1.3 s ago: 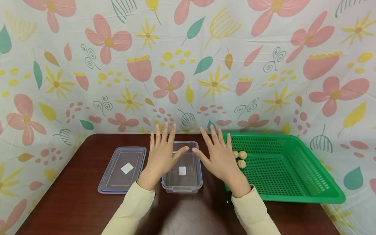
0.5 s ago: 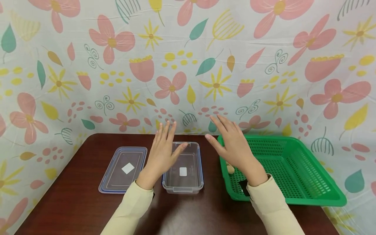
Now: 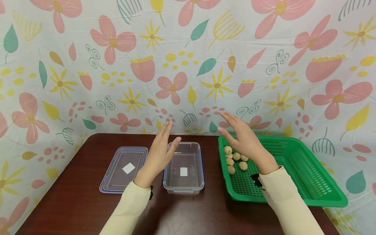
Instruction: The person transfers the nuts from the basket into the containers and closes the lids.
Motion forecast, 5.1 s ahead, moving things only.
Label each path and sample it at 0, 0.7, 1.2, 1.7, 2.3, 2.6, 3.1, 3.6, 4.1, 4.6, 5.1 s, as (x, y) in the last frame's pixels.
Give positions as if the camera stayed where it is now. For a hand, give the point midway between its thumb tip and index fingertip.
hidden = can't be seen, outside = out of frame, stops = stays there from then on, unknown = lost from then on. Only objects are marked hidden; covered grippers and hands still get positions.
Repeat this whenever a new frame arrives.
light brown walnut: (228, 150) (228, 150) (228, 150) (228, 150) (228, 150) (228, 150) (228, 151) (229, 151) (229, 149) (231, 144) (231, 139)
left hand: (182, 131) (175, 133) (173, 142) (172, 148) (172, 153) (173, 155) stops
right hand: (225, 122) (233, 123) (239, 125) (243, 127) (240, 138) (238, 142) (235, 150) (234, 151) (235, 148) (237, 143) (238, 139)

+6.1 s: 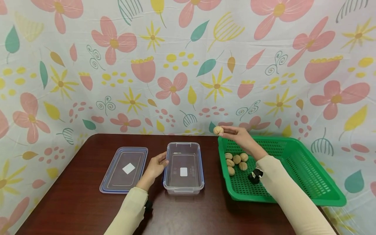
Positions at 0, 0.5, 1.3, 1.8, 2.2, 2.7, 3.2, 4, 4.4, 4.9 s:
light brown walnut: (218, 131) (203, 130) (183, 138) (178, 146) (175, 153) (175, 159) (175, 161) (176, 173) stops
right hand: (226, 130) (211, 130) (191, 138) (185, 146) (182, 152) (182, 158) (181, 161) (182, 156) (182, 146) (191, 131)

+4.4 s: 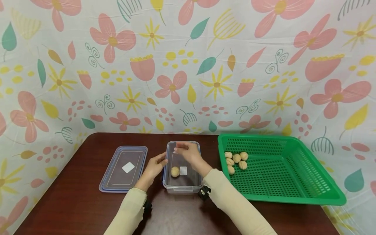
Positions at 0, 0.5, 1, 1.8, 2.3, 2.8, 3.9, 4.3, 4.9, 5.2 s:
right hand: (182, 145) (191, 130) (207, 124) (233, 128) (241, 135) (247, 142) (251, 154) (250, 156) stops

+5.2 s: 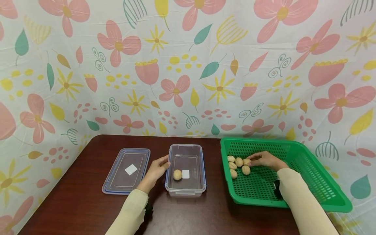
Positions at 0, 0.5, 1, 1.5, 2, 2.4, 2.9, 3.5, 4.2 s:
light brown walnut: (247, 162) (248, 161) (250, 158) (249, 155) (245, 151) (240, 148) (233, 143) (224, 138) (210, 136)
right hand: (253, 162) (255, 160) (255, 156) (255, 153) (252, 150) (247, 147) (240, 142) (231, 137) (217, 135)

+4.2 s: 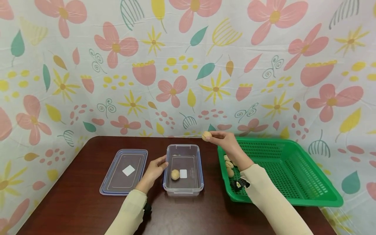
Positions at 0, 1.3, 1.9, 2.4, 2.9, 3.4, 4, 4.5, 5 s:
light brown walnut: (207, 136) (180, 148) (177, 158) stops
right hand: (214, 135) (186, 147) (184, 157) (184, 160) (184, 159) (185, 149) (190, 133) (205, 126) (224, 125)

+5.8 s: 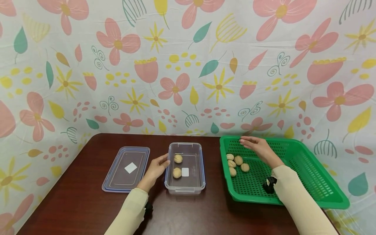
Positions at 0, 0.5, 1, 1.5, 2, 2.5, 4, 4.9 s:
light brown walnut: (239, 160) (239, 160) (238, 160) (239, 158) (240, 153) (238, 148) (219, 136) (195, 140)
right hand: (247, 139) (245, 151) (244, 158) (244, 157) (246, 150) (245, 146) (228, 134) (204, 138)

